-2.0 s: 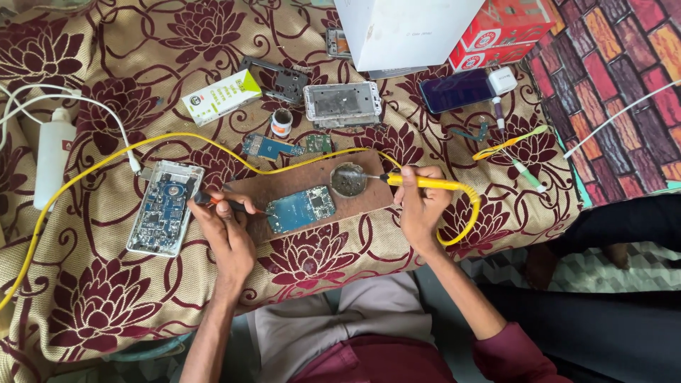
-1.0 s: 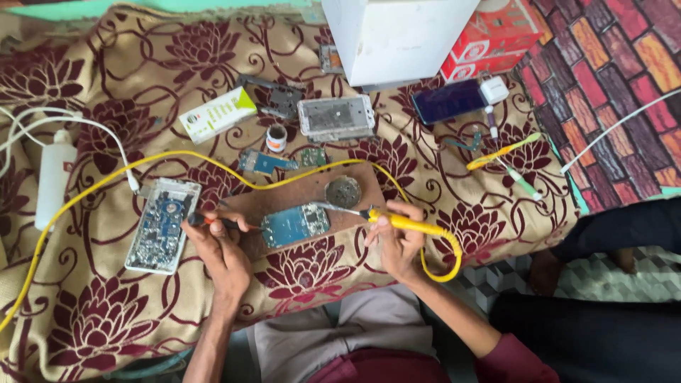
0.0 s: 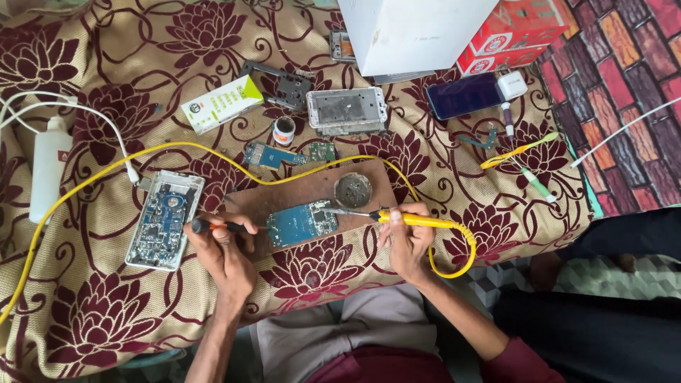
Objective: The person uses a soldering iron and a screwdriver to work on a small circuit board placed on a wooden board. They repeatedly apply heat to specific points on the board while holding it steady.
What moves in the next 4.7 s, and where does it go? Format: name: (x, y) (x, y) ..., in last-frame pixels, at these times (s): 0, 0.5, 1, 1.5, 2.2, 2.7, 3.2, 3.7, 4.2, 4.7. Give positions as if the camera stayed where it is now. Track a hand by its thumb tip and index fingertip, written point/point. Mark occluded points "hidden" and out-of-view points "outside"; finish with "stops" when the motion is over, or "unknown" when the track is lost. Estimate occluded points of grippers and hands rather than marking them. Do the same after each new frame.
yellow soldering iron: (394, 217) (396, 216) (398, 217) (399, 224) (389, 223) (388, 222) (387, 216) (381, 203) (379, 203) (392, 205)
right hand: (396, 213)/(395, 217) (399, 212)/(397, 218) (400, 214)/(397, 218) (394, 221)/(397, 225) (383, 215)/(392, 223) (381, 215)/(390, 222) (379, 208)/(388, 216) (371, 193)/(382, 207) (367, 195)/(377, 205) (384, 193)/(390, 206)

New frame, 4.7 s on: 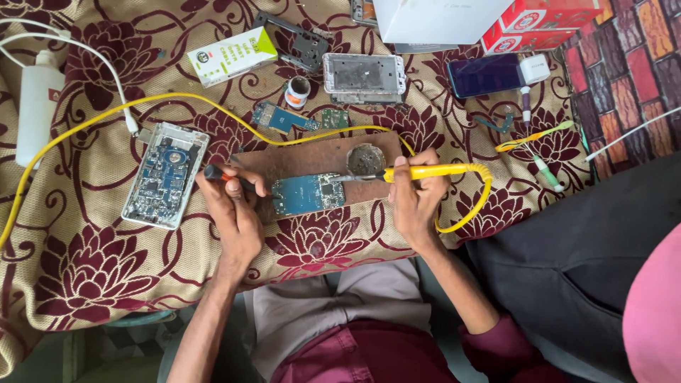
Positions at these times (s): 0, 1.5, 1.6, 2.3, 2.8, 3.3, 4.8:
yellow soldering iron: (404, 173) (398, 149) (396, 148) (398, 151) (400, 156) (402, 162) (406, 194)
right hand: (396, 160)/(402, 174) (378, 143)/(385, 153) (380, 141)/(386, 151) (383, 145)/(386, 155) (386, 148)/(394, 163) (386, 155)/(396, 172) (409, 186)/(411, 191)

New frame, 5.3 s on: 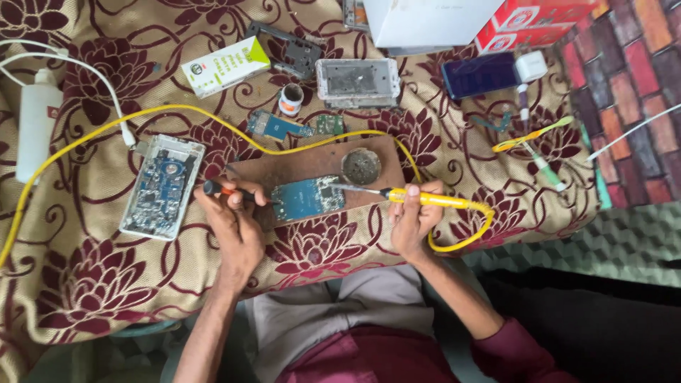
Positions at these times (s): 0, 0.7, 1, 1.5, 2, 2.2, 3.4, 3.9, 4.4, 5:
yellow soldering iron: (406, 196) (407, 197) (402, 202) (404, 201) (404, 200) (405, 200) (402, 198) (408, 192) (405, 193) (402, 181)
right hand: (413, 190)/(414, 197) (409, 190)/(410, 195) (403, 197)/(406, 200) (405, 197)/(408, 200) (404, 196)/(407, 199) (405, 196)/(406, 196) (406, 192)/(408, 197) (413, 183)/(412, 192) (409, 186)/(412, 194) (401, 168)/(408, 184)

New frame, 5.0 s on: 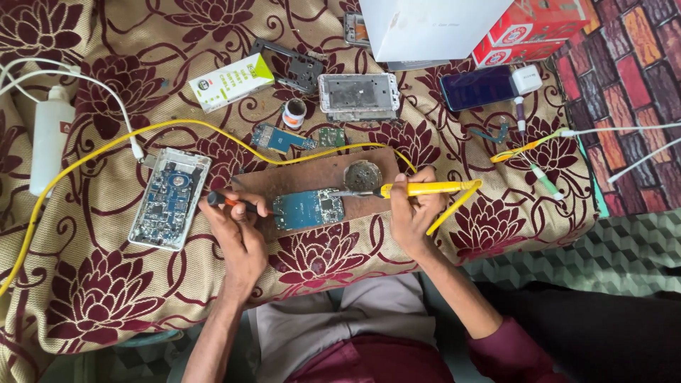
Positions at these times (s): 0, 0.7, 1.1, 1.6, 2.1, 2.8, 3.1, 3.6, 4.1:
yellow soldering iron: (400, 190) (399, 185) (400, 178) (417, 189) (406, 200) (400, 229) (408, 224) (409, 220) (416, 217)
right hand: (398, 178)/(405, 193) (394, 175)/(407, 192) (399, 172)/(402, 183) (434, 177)/(423, 177) (423, 203)/(414, 193) (414, 229)/(412, 219) (425, 219)/(425, 212) (423, 218)/(423, 214) (431, 212)/(431, 210)

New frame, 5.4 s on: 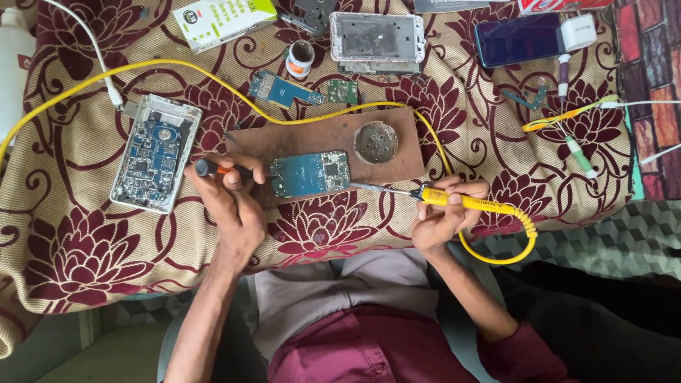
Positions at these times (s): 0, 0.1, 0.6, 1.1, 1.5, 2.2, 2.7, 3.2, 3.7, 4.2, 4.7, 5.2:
yellow soldering iron: (436, 197) (437, 197) (437, 195) (436, 198) (434, 195) (434, 194) (434, 192) (431, 194) (432, 183) (433, 168) stops
right hand: (453, 193)/(454, 189) (454, 193)/(455, 188) (454, 193)/(455, 187) (452, 193)/(453, 187) (452, 193)/(452, 188) (451, 190)/(449, 187) (453, 190)/(451, 187) (447, 187)/(449, 191) (438, 170)/(449, 186) (432, 149)/(439, 160) (421, 156)/(425, 161) (413, 161)/(419, 168)

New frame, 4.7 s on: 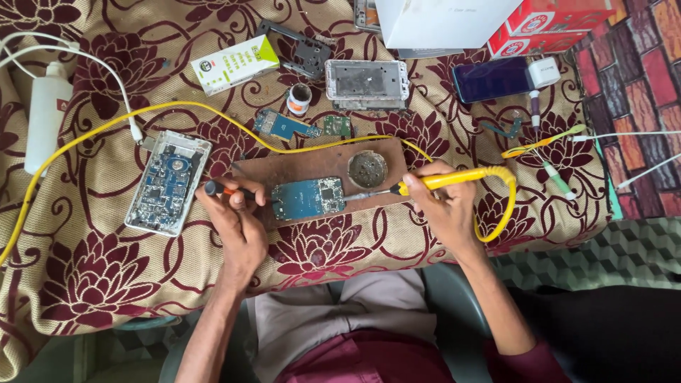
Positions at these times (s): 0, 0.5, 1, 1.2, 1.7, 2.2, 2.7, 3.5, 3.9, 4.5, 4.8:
yellow soldering iron: (421, 184) (418, 187) (410, 181) (414, 199) (424, 206) (426, 206) (422, 208) (422, 200) (427, 198) (429, 198) (435, 210)
right hand: (409, 179)/(413, 184) (402, 183)/(408, 190) (394, 180)/(401, 181) (408, 186)/(413, 195) (441, 196)/(431, 203) (438, 196)/(429, 203) (425, 194)/(430, 210) (424, 183)/(432, 203) (434, 182)/(430, 198) (443, 186)/(435, 191) (448, 202)/(445, 201)

